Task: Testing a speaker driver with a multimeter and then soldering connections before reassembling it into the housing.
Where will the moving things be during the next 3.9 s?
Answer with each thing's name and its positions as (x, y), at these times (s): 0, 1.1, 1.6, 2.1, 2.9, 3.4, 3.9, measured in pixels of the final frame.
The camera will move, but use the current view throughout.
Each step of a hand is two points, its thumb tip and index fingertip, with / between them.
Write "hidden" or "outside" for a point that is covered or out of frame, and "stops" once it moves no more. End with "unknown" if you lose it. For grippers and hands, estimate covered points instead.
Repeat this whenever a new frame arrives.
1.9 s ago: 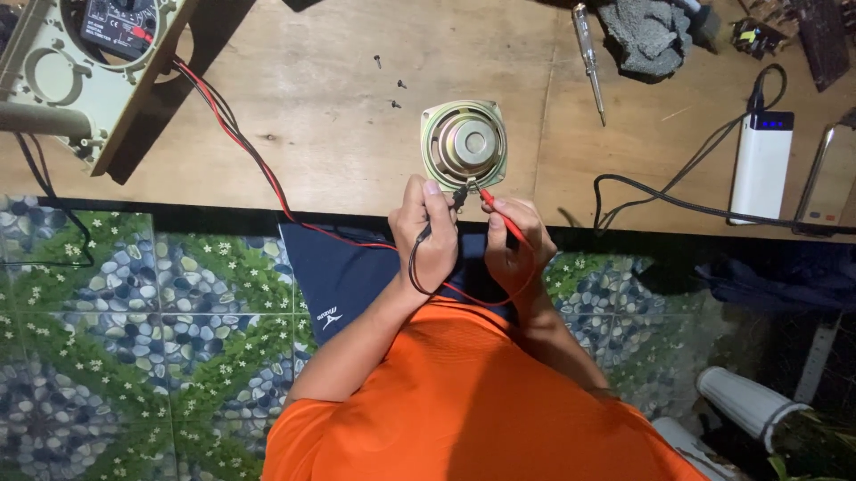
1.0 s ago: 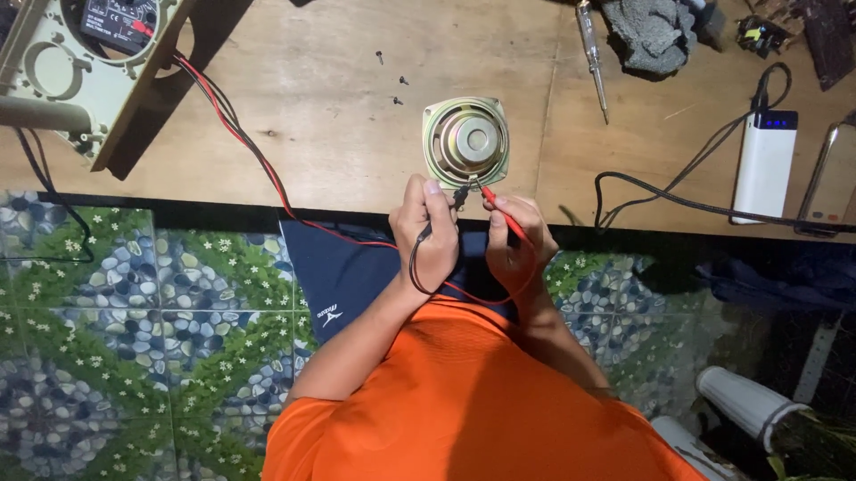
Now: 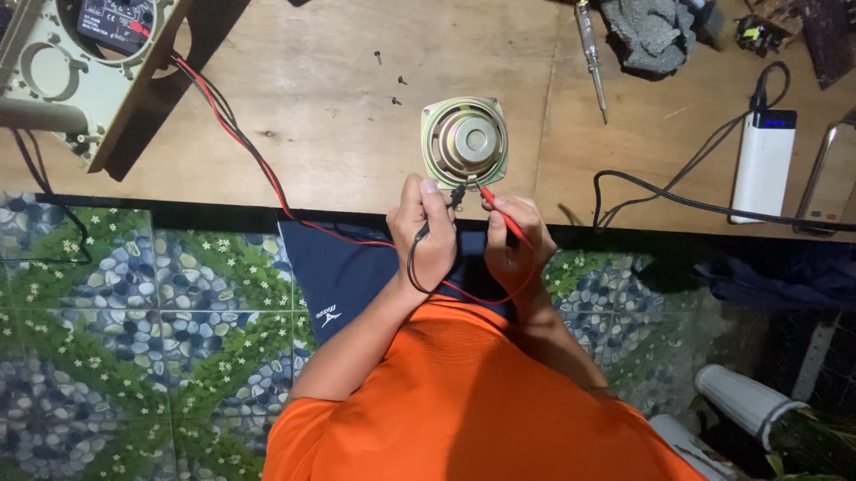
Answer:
red multimeter probe: (503, 214) (505, 219) (511, 225) (511, 230) stops
right hand: (493, 209)/(492, 200) (494, 211)/(495, 202) (500, 220)/(500, 214) (500, 227)/(501, 215) stops

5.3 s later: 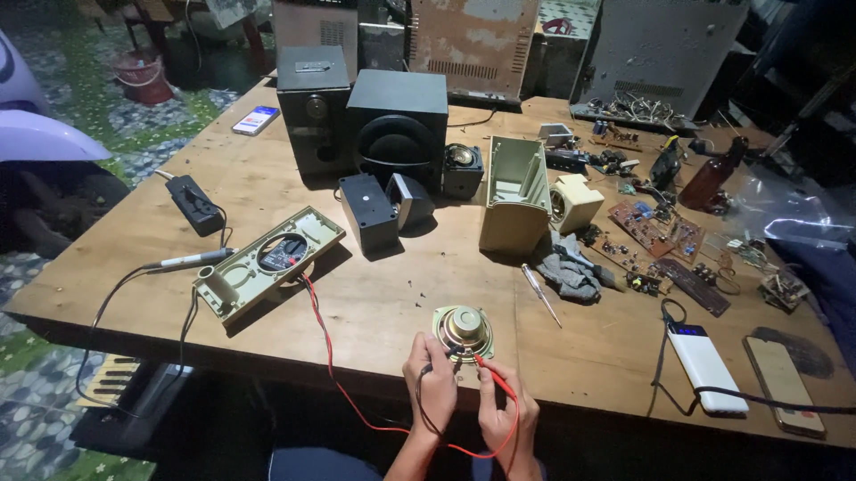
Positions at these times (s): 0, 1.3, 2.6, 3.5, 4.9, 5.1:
red multimeter probe: (494, 375) (493, 375) (299, 320) stops
black multimeter probe: (441, 361) (440, 361) (275, 338) stops
soldering iron: (189, 259) (189, 259) (189, 259) (203, 262) (529, 395) (517, 411)
left hand: (430, 336)/(443, 356) (430, 335)/(443, 357) (258, 356)/(236, 307) (197, 267)/(167, 264) outside (452, 472)/outside
right hand: (487, 373)/(484, 363) (485, 374)/(483, 363) (315, 322)/(290, 292) (367, 382)/(357, 350) (514, 376)/(525, 368) (502, 395)/(509, 385)

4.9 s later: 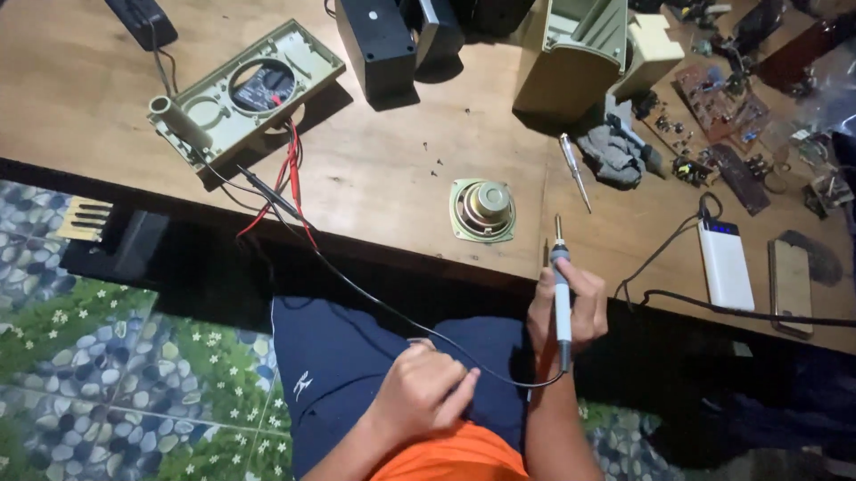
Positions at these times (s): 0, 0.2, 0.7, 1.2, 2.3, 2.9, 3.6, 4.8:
soldering iron: (562, 291) (549, 308) (525, 310) (522, 300) (519, 294) (524, 290) stops
left hand: (476, 371)/(448, 394) (461, 346)/(439, 355) (473, 251)/(446, 206) (493, 261)/(461, 205) stops
right hand: (549, 271)/(562, 263) (535, 291)/(543, 280) (511, 299)/(515, 282) (511, 291)/(516, 277) (496, 269)/(504, 260) (503, 268)/(509, 258) stops

